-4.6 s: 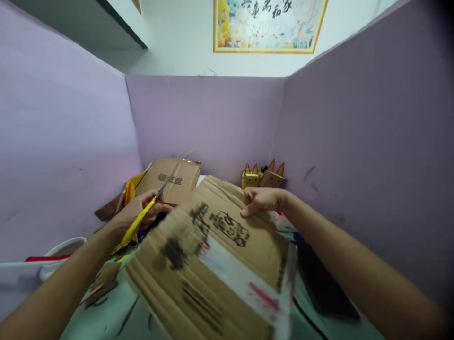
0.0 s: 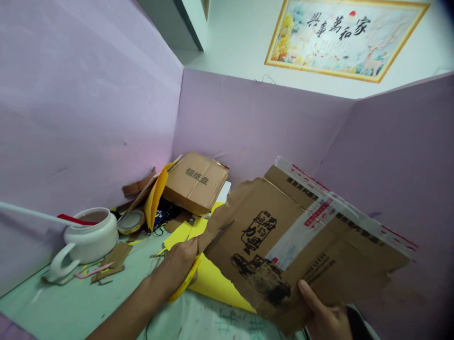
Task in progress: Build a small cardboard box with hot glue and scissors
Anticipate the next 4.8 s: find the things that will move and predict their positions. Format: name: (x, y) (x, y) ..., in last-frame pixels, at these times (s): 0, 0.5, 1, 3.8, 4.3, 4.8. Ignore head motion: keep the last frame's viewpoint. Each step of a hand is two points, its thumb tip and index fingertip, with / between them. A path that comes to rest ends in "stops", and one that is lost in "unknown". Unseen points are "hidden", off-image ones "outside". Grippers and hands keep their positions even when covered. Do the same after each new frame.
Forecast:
printed cardboard sheet: hidden (291, 247) (293, 249) hidden hidden (249, 260)
scissors with red and yellow handles: (195, 260) (195, 255) (192, 258) (204, 238) (164, 237) (95, 237)
long cardboard strip: hidden (204, 228) (198, 229) (178, 226) hidden hidden
left hand: (195, 262)/(205, 256) (201, 253)/(207, 232) (207, 258)/(198, 254) (217, 222)/(212, 216) unknown

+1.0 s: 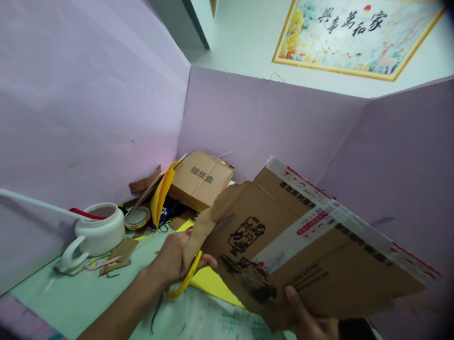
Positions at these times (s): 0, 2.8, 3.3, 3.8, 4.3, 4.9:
printed cardboard sheet: (298, 250) hidden hidden (253, 260) (262, 258) (245, 260)
scissors with red and yellow handles: (196, 255) (209, 236) (171, 234) (106, 231) (176, 209) (197, 223)
long cardboard strip: (202, 227) (183, 223) hidden hidden hidden hidden
left hand: (212, 256)/(203, 251) (222, 220)/(217, 214) unknown

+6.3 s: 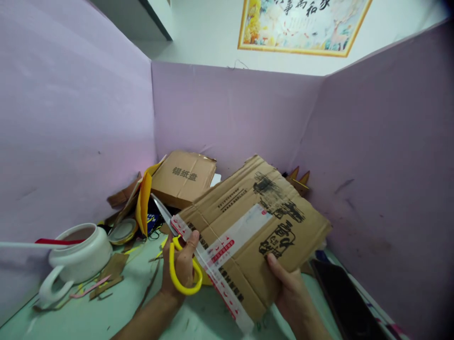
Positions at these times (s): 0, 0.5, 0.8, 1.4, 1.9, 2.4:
printed cardboard sheet: (252, 236) (298, 229) (298, 227) (293, 229) (287, 230) (286, 232)
scissors with red and yellow handles: (177, 246) (187, 239) (189, 241) (196, 241) stops
left hand: (197, 230)/(191, 235) (196, 237)/(199, 225) (199, 239)/(206, 226) (189, 246)/(202, 223) (191, 245)/(204, 222) (190, 241)/(201, 217)
right hand: (273, 255)/(270, 240) (313, 250)/(316, 238) (311, 250)/(313, 238) (296, 258)/(303, 243) (292, 259)/(299, 243) (292, 262)/(297, 244)

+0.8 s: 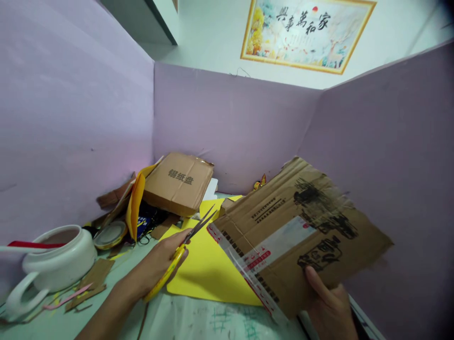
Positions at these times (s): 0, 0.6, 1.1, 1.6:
printed cardboard sheet: (294, 238) (290, 239) (284, 241) (282, 242)
left hand: (192, 246)/(200, 233) (181, 254)/(196, 229) (183, 253)/(198, 228) (182, 248)/(196, 223)
right hand: (308, 263)/(310, 250) (292, 271)/(299, 255) (289, 272)/(295, 255) (288, 275)/(293, 255)

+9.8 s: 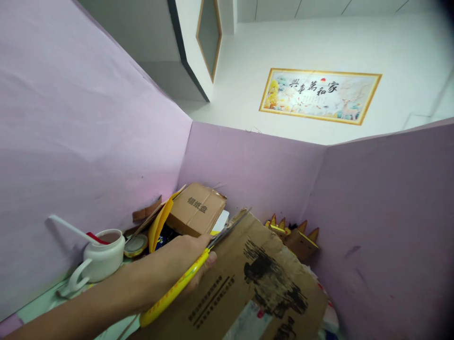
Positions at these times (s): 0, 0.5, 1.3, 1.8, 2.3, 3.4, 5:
printed cardboard sheet: hidden hidden (244, 302) (242, 296) (228, 281) (229, 275) outside
scissors with red and yellow handles: (204, 255) (204, 254) (179, 256) (174, 262) (173, 270) (172, 264) hidden
left hand: (220, 254)/(219, 255) (212, 254)/(207, 260) (178, 264)/(180, 256) (185, 264)/(183, 260) (186, 272)/(182, 268) (187, 265)/(182, 263) unknown

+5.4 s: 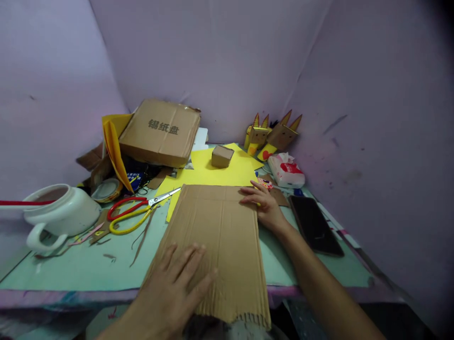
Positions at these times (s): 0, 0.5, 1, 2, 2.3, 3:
printed cardboard sheet: (213, 247) (220, 245) (223, 242) (222, 244) (222, 242) (220, 240)
left hand: (194, 314)/(216, 275) (228, 297)/(231, 270) (218, 289)/(232, 267) (205, 295)/(221, 274) (213, 301)/(215, 291) (200, 304)/(217, 291)
right hand: (244, 205)/(240, 203) (225, 302)/(220, 263) (239, 283)/(229, 258) (233, 291)/(234, 283) (239, 310)/(239, 290) (263, 293)/(249, 282)

